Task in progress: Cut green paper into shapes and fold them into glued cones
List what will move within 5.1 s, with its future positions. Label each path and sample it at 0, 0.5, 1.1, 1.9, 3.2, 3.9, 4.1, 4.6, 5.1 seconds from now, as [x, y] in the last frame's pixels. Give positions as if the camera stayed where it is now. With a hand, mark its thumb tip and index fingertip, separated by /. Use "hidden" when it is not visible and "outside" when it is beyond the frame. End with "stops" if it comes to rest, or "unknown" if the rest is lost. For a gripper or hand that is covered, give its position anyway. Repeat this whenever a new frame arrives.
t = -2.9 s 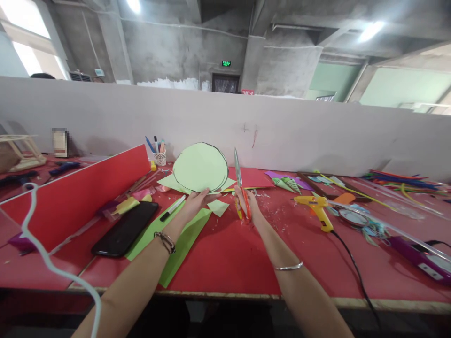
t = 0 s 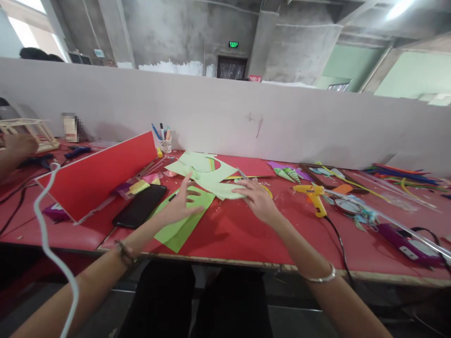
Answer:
light green paper cutout with black outline: [227, 191] [221, 242] [219, 225] [226, 235] [228, 229] [225, 227] [227, 227] [224, 228] [230, 227]
left hand: [203, 205]/[195, 174] [199, 256]/[210, 248] [202, 219]/[200, 225] [212, 248]/[218, 248] [208, 227]/[214, 224] [239, 278]/[245, 240] [222, 278]/[232, 238] [186, 279]/[202, 240] [181, 278]/[201, 239]
right hand: [244, 195]/[231, 193] [247, 257]/[236, 250] [237, 221]/[241, 225] [251, 255]/[234, 244] [248, 227]/[251, 231] [247, 227]/[251, 230] [247, 227]/[251, 230] [241, 227]/[244, 221] [221, 260]/[220, 241]

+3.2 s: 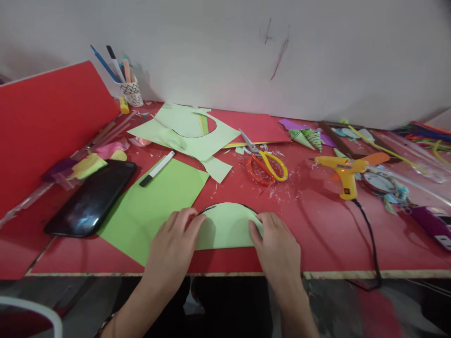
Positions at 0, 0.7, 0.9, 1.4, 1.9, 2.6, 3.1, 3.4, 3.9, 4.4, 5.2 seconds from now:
light green paper cutout with black outline: [227, 226] [222, 223] [225, 225] [221, 230] [230, 229] [230, 230] [226, 215] [227, 203] [217, 235] [203, 225] [207, 262]
left hand: [199, 229]/[206, 220] [245, 310]/[251, 246] [220, 309]/[233, 248] [168, 309]/[188, 255] [162, 304]/[188, 253] [173, 291]/[191, 253] [211, 241]/[214, 215] [210, 214]/[215, 210] [212, 217]/[201, 217] [179, 199]/[173, 200] [146, 218]/[143, 226]
right hand: [253, 221]/[257, 225] [252, 220]/[257, 222] [252, 220]/[257, 222] [246, 225]/[249, 214] [218, 286]/[215, 253] [279, 263]/[276, 244] [236, 247]/[232, 213] [241, 212]/[232, 211] [225, 211]/[219, 211] [289, 190]/[274, 192] [217, 241]/[232, 249]

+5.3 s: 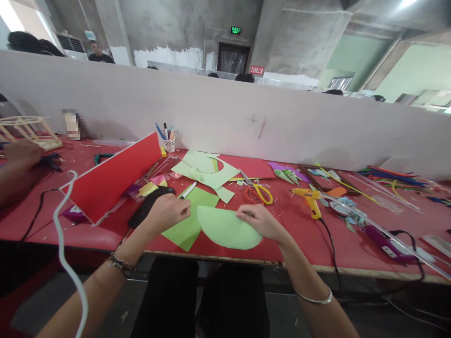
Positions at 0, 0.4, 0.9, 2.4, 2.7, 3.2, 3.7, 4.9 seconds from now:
light green paper cutout with black outline: [228, 228] [211, 226] [216, 233] [216, 241] [215, 237] [225, 238] [222, 229] [236, 240]
left hand: [187, 207]/[185, 213] [212, 231]/[218, 221] [211, 223]/[212, 237] [206, 231]/[205, 236] [209, 225]/[208, 227] [206, 217]/[203, 222] [217, 224]/[218, 211] [232, 217]/[226, 197]
right hand: [238, 213]/[243, 223] [227, 218]/[226, 227] [225, 220]/[224, 227] [246, 222]/[245, 228] [231, 226]/[229, 223] [232, 222]/[234, 230] [234, 216]/[233, 225] [237, 220]/[232, 228]

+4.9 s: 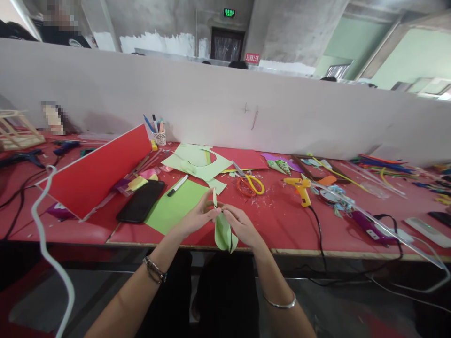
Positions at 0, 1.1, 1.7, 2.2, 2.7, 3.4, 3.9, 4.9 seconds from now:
light green paper cutout with black outline: [224, 230] [228, 221] [227, 222] [234, 222] [237, 223] [238, 221] [254, 221] [241, 218]
light green paper semicircle: hidden hidden hidden [216, 216] [216, 220] [216, 220] [220, 225] [174, 196]
left hand: [220, 208]/[215, 188] [214, 207]/[217, 200] [215, 205]/[220, 199] [222, 215]/[223, 205] [222, 218]/[224, 206] [230, 222]/[224, 204] [232, 228]/[228, 207] [178, 213]/[192, 197]
right hand: [224, 210]/[220, 219] [237, 201]/[236, 200] [237, 208]/[233, 208] [239, 210]/[242, 204] [247, 220]/[245, 213] [249, 228]/[248, 217] [267, 230]/[264, 222] [250, 221]/[246, 215]

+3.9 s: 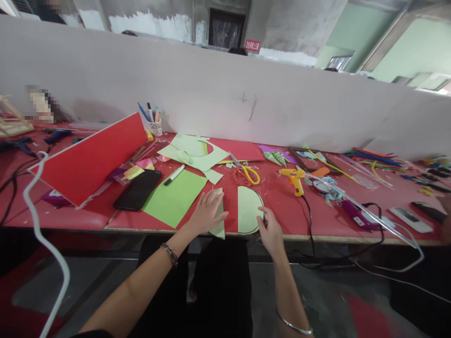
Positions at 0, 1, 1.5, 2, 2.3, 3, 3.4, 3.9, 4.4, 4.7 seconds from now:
light green paper cutout with black outline: [249, 209] [236, 206] [213, 207] [207, 206] [213, 205] [218, 202] [219, 203] [216, 207] [215, 210] [211, 209]
light green paper semicircle: [216, 212] [170, 185] [166, 188] stops
left hand: [227, 215]/[224, 196] [174, 202]/[188, 186] [206, 190]/[200, 173] [201, 193]/[199, 200] [202, 199]/[202, 205] [207, 202]/[206, 204] [206, 203]/[206, 207] [213, 209]/[205, 220] [215, 213]/[206, 233] [211, 214]/[203, 233]
right hand: [260, 218]/[258, 210] [245, 209]/[241, 203] [231, 215]/[221, 206] [221, 210]/[221, 214] [227, 200]/[229, 205] [227, 202]/[225, 195] [225, 202]/[222, 198] [219, 208]/[216, 201] [225, 197]/[219, 201] [234, 190]/[228, 197]

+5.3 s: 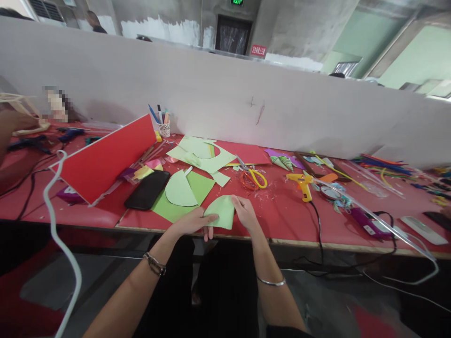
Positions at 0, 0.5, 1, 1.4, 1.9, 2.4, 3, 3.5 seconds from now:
light green paper cutout with black outline: [221, 212] [220, 214] [220, 211] [219, 209] [208, 223] [221, 227] [219, 222] [223, 222]
left hand: [221, 217]/[213, 237] [220, 220]/[212, 240] [217, 216]/[211, 232] [217, 214]/[213, 226] [213, 209]/[214, 201] [217, 210]/[209, 221] [213, 206]/[206, 218] [207, 207]/[208, 211]
right hand: [231, 197]/[233, 210] [226, 202]/[235, 216] [227, 207]/[234, 220] [226, 210]/[230, 225] [219, 217]/[231, 225] [221, 211]/[221, 216] [225, 206]/[222, 209] [226, 204]/[225, 212]

